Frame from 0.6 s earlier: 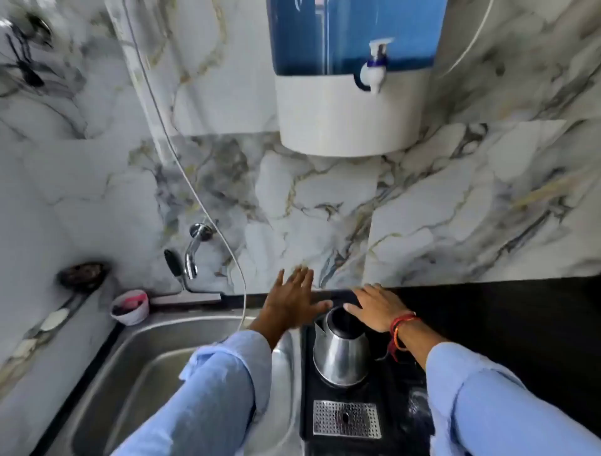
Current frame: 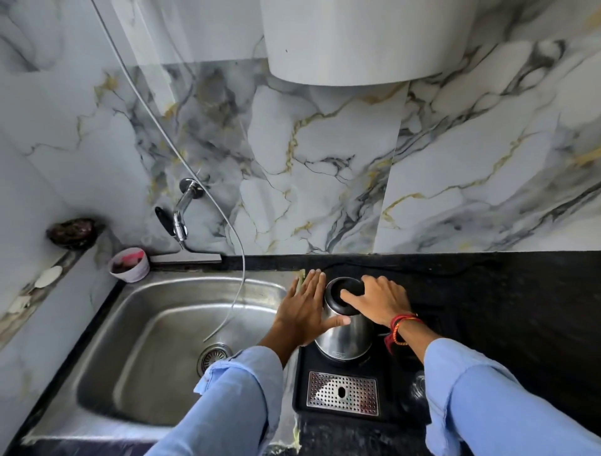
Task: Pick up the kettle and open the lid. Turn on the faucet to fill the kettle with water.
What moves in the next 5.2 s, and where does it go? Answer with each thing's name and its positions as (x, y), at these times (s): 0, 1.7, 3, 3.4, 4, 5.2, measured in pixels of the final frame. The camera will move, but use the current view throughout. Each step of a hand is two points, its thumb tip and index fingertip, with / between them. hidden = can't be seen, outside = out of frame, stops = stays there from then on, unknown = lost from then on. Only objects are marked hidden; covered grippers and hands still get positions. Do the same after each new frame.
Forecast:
stainless steel kettle with black lid: (344, 324) (200, 281) (179, 273) (183, 273) (180, 272) (173, 270)
left hand: (347, 317)/(320, 271) (192, 232)/(181, 242) (182, 269)/(172, 237) (181, 268)/(172, 237) (179, 266)/(170, 235) (173, 244)/(172, 228)
right hand: (339, 291)/(362, 291) (223, 247)/(233, 243) (191, 221)/(210, 249) (197, 223)/(213, 247) (200, 220)/(208, 247) (193, 218)/(204, 247)

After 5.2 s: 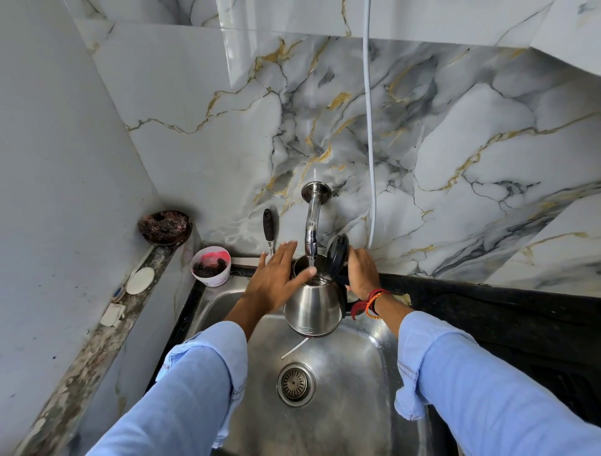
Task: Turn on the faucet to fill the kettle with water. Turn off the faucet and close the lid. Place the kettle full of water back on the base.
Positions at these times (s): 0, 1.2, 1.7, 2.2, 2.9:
stainless steel kettle with black lid: (314, 301) (361, 326) (424, 343) (550, 403) (570, 414)
left hand: (313, 268)/(295, 241) (375, 313)/(348, 259) (450, 340)/(408, 270) (575, 401)/(500, 333) outside/(529, 329)
right hand: (343, 239)/(341, 272) (381, 264)/(390, 300) (448, 278)/(460, 316) (549, 329)/(576, 369) (586, 378)/(567, 329)

